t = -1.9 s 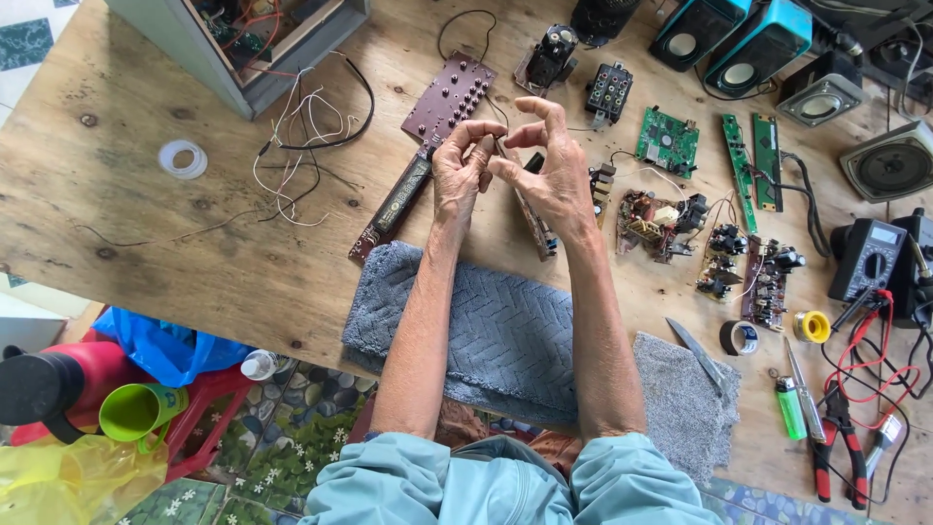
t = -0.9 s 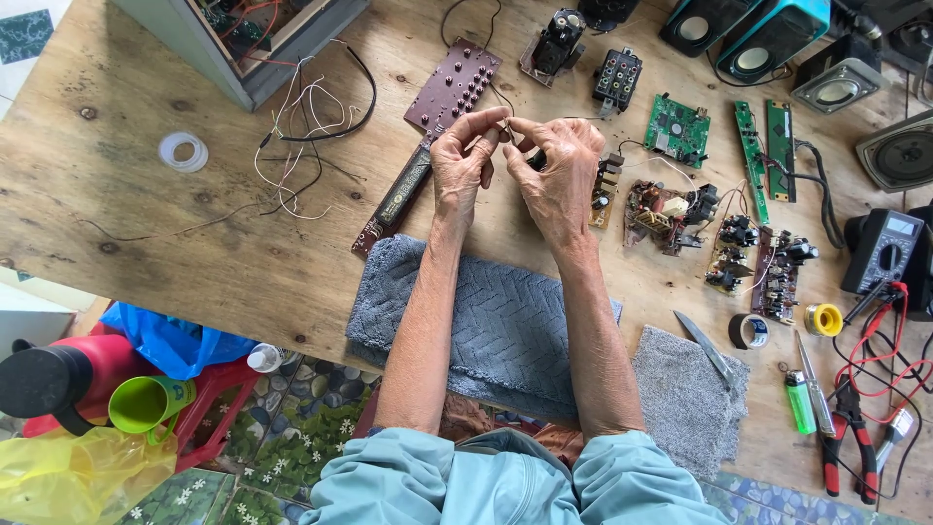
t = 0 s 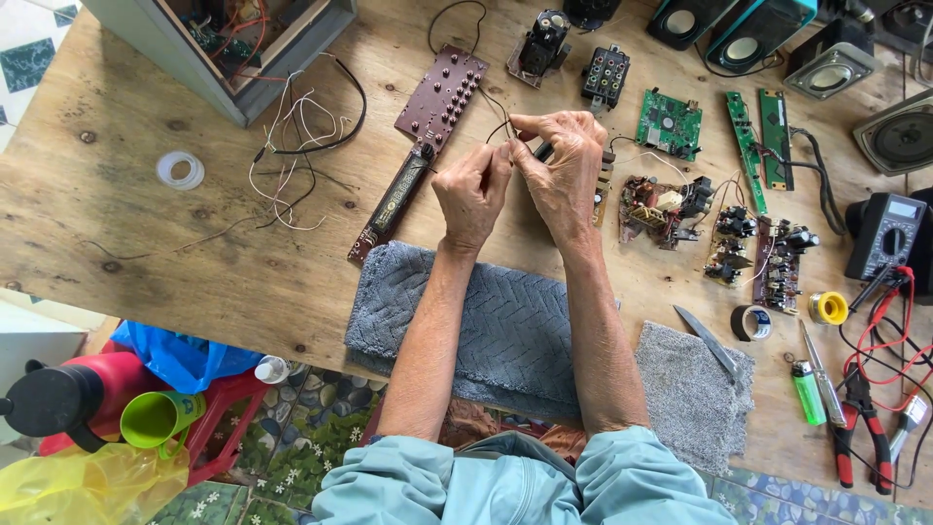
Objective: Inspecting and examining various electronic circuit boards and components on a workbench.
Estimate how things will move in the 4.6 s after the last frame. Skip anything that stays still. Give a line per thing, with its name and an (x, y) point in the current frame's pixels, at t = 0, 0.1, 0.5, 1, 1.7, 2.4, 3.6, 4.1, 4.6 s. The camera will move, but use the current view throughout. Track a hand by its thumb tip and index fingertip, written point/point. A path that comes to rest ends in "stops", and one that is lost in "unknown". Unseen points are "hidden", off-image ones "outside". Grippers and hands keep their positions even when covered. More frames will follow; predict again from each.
brown circuit board: (538, 163) (543, 161) (551, 157) (545, 163) (536, 163) (538, 162) (537, 191) (533, 195) (531, 196)
thin black wire: (491, 136) (496, 132) (502, 125) (453, 176) (443, 193) (458, 207) (457, 156) stops
left hand: (510, 147)/(506, 171) (510, 147)/(507, 170) (509, 141)/(518, 132) (507, 134)/(503, 122) (503, 128)/(501, 122) (503, 134)/(500, 132) (494, 131)/(503, 125) (491, 131)/(489, 131) (498, 133)/(485, 132)
right hand: (507, 141)/(511, 120) (512, 139)/(516, 117) (521, 135)/(523, 112) (509, 142)/(512, 118) (501, 149)/(501, 126) (501, 151)/(503, 129) (497, 154)/(496, 137) (492, 159)/(502, 125) (489, 162)/(508, 106)

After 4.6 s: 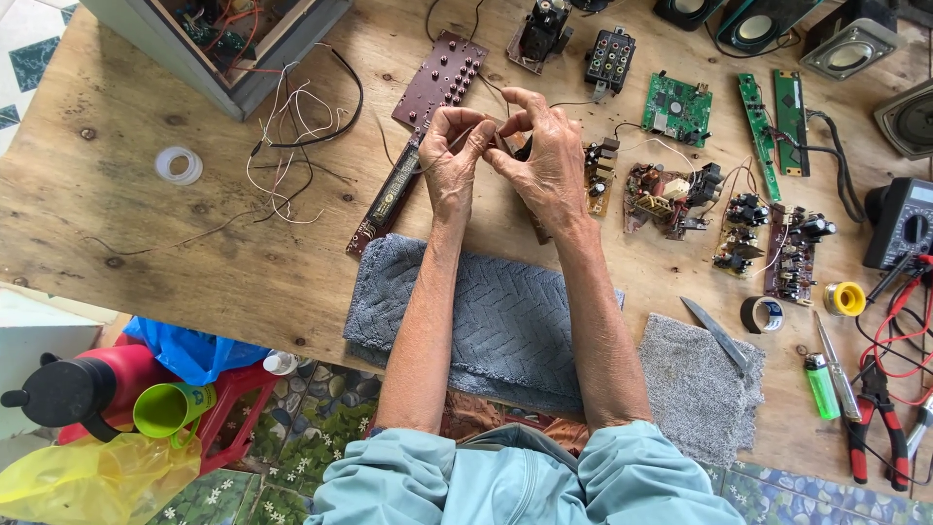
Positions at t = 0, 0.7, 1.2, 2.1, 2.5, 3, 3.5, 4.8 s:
brown circuit board: (528, 187) (519, 175) (529, 181) (539, 184) (540, 184) (541, 186) (542, 186) (554, 189)
thin black wire: (449, 147) (428, 150) (435, 154) (434, 156) (434, 167) (435, 159) (437, 154) (437, 171)
left hand: (493, 122)/(480, 121) (454, 124)/(446, 109) (475, 123)/(466, 104) (491, 120)/(488, 110) (489, 119)/(481, 115) (485, 121)/(482, 123) (491, 126)/(488, 135) (498, 134)/(495, 136)
right hand: (484, 153)/(502, 94) (553, 114)/(555, 76) (567, 141)/(568, 115) (574, 159)/(584, 132) (572, 160)/(582, 134) (573, 161)/(586, 132) (571, 161)/(584, 133) (588, 161)/(595, 137)

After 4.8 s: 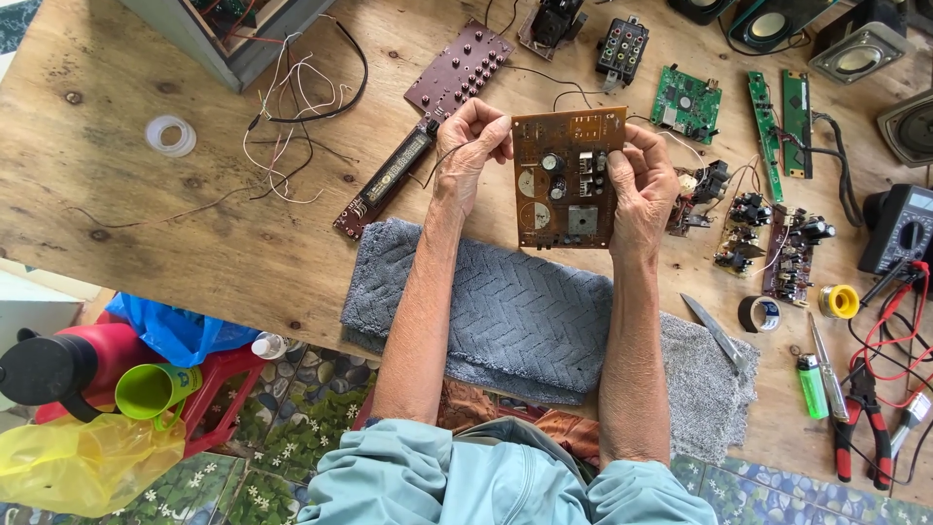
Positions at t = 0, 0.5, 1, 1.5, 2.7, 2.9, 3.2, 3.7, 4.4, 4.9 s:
thin black wire: (445, 155) (450, 151) (451, 153) (454, 148) (455, 132) (454, 131) (455, 121) stops

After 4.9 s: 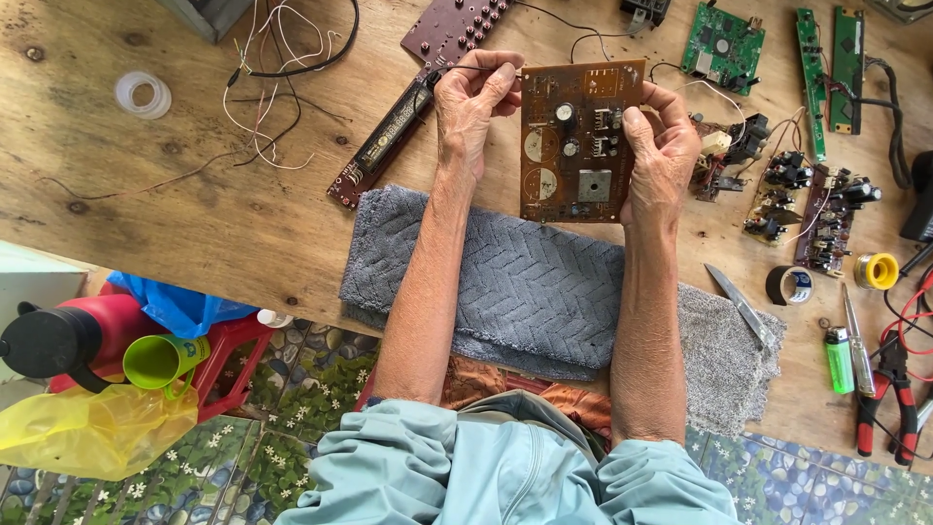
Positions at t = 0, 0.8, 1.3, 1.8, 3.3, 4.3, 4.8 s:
left hand: (513, 66)/(518, 60) (510, 65)/(514, 59) (507, 64)/(514, 60) (507, 64)/(514, 60) (506, 65)/(510, 72) (506, 70)/(505, 77) (509, 72)/(504, 84)

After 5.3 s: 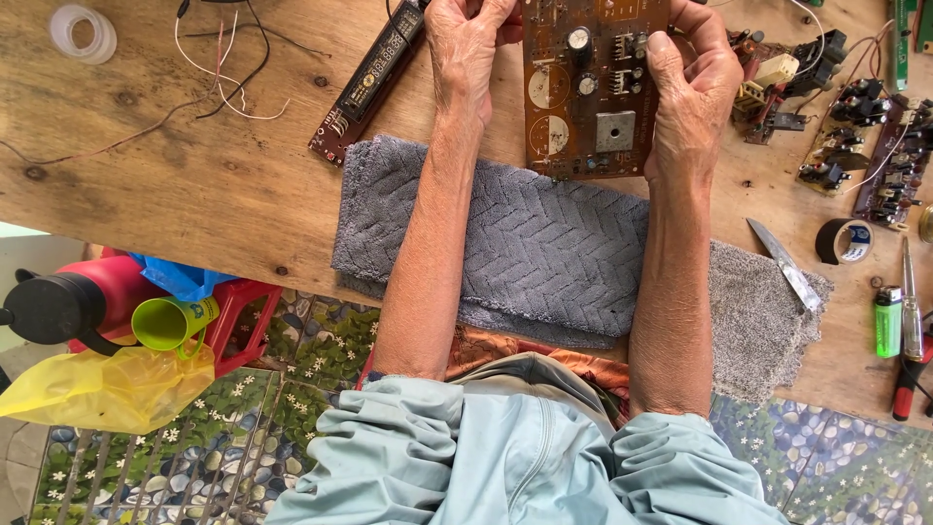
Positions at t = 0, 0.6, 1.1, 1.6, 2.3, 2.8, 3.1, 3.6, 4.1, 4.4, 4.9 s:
left hand: outside outside/(506, 1) (513, 2)/(505, 8) (502, 40)/(489, 49) (414, 123)/(397, 133) (510, 24)/(477, 44) (518, 11)/(480, 32) outside outside outside outside

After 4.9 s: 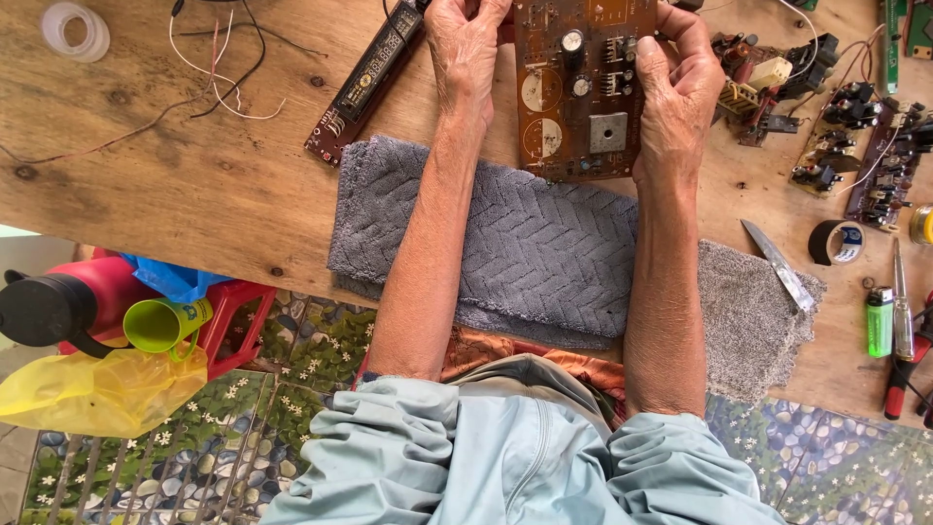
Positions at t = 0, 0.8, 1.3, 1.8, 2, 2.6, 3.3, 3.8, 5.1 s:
brown circuit board: (582, 83) (581, 83) (581, 83) (581, 85) (581, 85) (579, 84) (579, 82) (614, 87) (607, 103)
thin black wire: hidden hidden hidden hidden hidden hidden hidden (503, 15) outside
left hand: outside/(501, 3) outside/(464, 23) outside/(468, 30) outside/(472, 31) outside/(471, 33) outside/(471, 25) outside outside outside
right hand: (643, 35)/(645, 6) (642, 36)/(642, 10) (641, 34)/(640, 17) (642, 36)/(638, 18) (642, 36)/(638, 17) (642, 36)/(638, 18) (647, 40)/(649, 12) (697, 42)/(709, 3) (681, 68)/(691, 38)

